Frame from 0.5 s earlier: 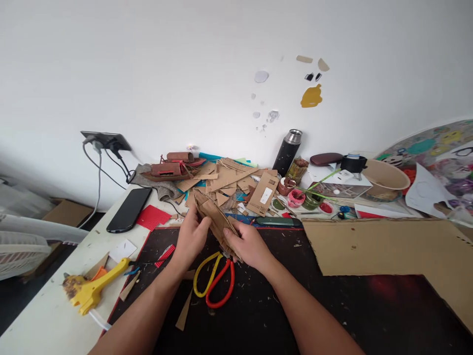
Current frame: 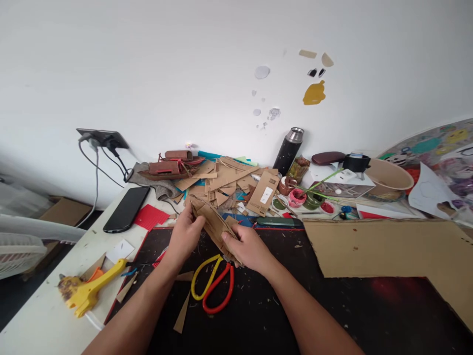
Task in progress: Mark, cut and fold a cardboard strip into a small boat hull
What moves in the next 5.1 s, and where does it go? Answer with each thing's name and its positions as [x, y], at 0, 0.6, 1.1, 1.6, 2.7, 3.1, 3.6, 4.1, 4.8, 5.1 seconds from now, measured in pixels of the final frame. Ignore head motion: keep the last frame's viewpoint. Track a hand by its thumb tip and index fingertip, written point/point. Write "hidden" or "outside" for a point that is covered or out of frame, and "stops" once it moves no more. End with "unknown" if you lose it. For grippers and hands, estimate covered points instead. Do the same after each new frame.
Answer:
cardboard boat hull: [215, 227] [215, 228] [214, 230] [217, 231] [217, 231] [216, 232] [221, 237] stops
left hand: [205, 216]/[208, 204] [196, 206]/[201, 202] [198, 211]/[203, 207] [205, 209]/[203, 207] unknown

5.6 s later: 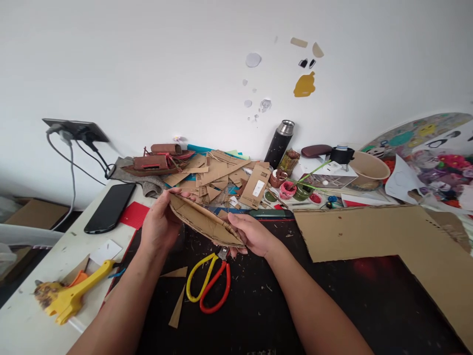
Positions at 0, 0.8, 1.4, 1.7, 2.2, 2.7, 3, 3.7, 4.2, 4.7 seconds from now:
cardboard boat hull: [206, 222] [208, 208] [214, 204] [221, 205] [217, 210] [217, 211] [215, 211] [219, 208] [226, 210] [223, 209]
left hand: [170, 188]/[178, 191] [167, 188]/[174, 190] [188, 198]/[191, 189] [200, 204]/[200, 195] [203, 213]/[195, 201] [205, 214]/[198, 203] [203, 213]/[194, 201] [212, 212]/[209, 204] [219, 216]/[216, 209] [220, 216]/[216, 214]
right hand: [225, 212]/[212, 227] [244, 193]/[231, 208] [244, 197]/[238, 205] [243, 197]/[240, 202] [233, 207]/[232, 200] [232, 208]/[230, 201] [230, 209]/[228, 202] [233, 205]/[234, 215] [223, 215]/[224, 230] [224, 215]/[227, 235]

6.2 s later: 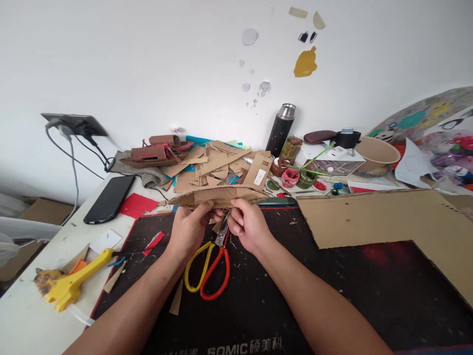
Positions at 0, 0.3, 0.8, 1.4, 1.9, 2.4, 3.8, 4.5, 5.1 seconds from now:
cardboard boat hull: [217, 196] [199, 192] [209, 210] [218, 210] [220, 207] [221, 207] [224, 216] [225, 209] [225, 207]
left hand: [217, 202]/[216, 200] [194, 193]/[190, 193] [202, 198]/[206, 188] [217, 213]/[221, 194] [217, 211]/[217, 195] [212, 206]/[215, 205] [218, 207]/[218, 194] [218, 205]/[219, 208] [219, 206]/[219, 206]
right hand: [230, 201]/[244, 219] [224, 197]/[225, 212] [216, 204]/[218, 220] [220, 203]/[212, 207] [221, 204]/[215, 206] [223, 205]/[217, 208] [226, 211]/[220, 209] [228, 206]/[223, 207] [228, 208]/[226, 209]

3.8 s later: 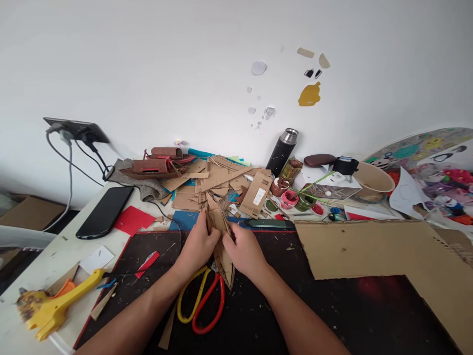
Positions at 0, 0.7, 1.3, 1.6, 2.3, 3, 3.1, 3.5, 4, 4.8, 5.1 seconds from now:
cardboard boat hull: [221, 238] [223, 231] [223, 227] [226, 225] [213, 245] [210, 254] [211, 256] [208, 254] [208, 254] [207, 212] [207, 207]
left hand: [216, 228]/[217, 214] [217, 227]/[217, 229] [216, 226]/[217, 226] [220, 228]/[219, 209] [204, 210]/[205, 216] [202, 203]/[207, 211] [202, 205]/[206, 213] [199, 199]/[206, 208] [196, 196]/[201, 206] [165, 187]/[172, 194] [163, 190]/[172, 192]
right hand: [224, 232]/[217, 229] [227, 227]/[221, 228] [226, 229]/[223, 229] [229, 225]/[224, 225] [216, 237]/[213, 244] [212, 244]/[208, 247] [211, 245]/[209, 251] [210, 246]/[210, 253] [210, 246]/[205, 253] [248, 201]/[235, 219] [249, 204]/[239, 205]

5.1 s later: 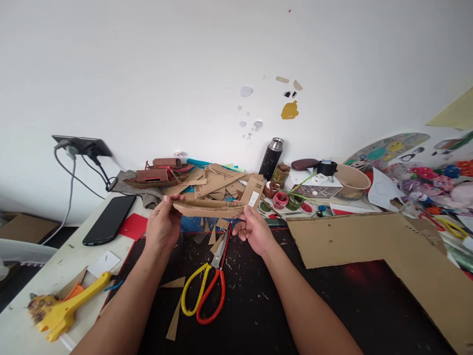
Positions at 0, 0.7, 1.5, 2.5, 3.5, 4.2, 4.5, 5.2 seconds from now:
cardboard boat hull: [208, 208] [211, 205] [215, 209] [212, 213] [207, 215] stops
left hand: [169, 194]/[176, 196] [181, 197]/[187, 194] [203, 211]/[198, 203] [205, 213]/[198, 201] [206, 216]/[198, 209] [213, 218]/[207, 211] [211, 219]/[204, 214] [219, 222]/[212, 225]
right hand: [244, 203]/[236, 206] [245, 204]/[239, 201] [235, 211]/[235, 200] [230, 215]/[231, 204] [223, 220]/[224, 207] [219, 223]/[221, 208] [217, 226]/[217, 210] [215, 228]/[216, 216]

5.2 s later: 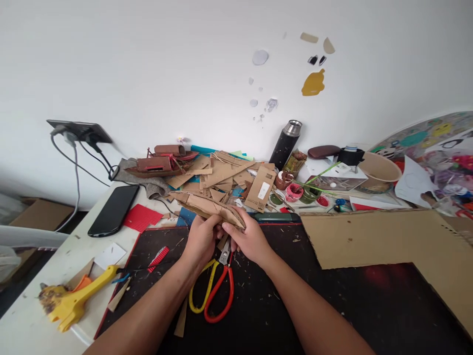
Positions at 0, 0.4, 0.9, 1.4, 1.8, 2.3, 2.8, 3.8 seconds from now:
cardboard boat hull: [209, 208] [208, 209] [208, 205] [204, 200] [221, 206] [215, 214] [211, 221] [221, 224]
left hand: [226, 217]/[219, 220] [228, 225]/[224, 227] [229, 223]/[225, 229] [217, 216]/[215, 209] [220, 216]/[222, 210] [209, 212]/[212, 207] [197, 204]/[200, 204] [208, 209]/[212, 203]
right hand: [222, 223]/[223, 209] [220, 227]/[220, 214] [218, 227]/[220, 219] [224, 223]/[220, 215] [228, 216]/[225, 224] [221, 225]/[221, 232] [218, 229]/[219, 234] [227, 224]/[238, 239]

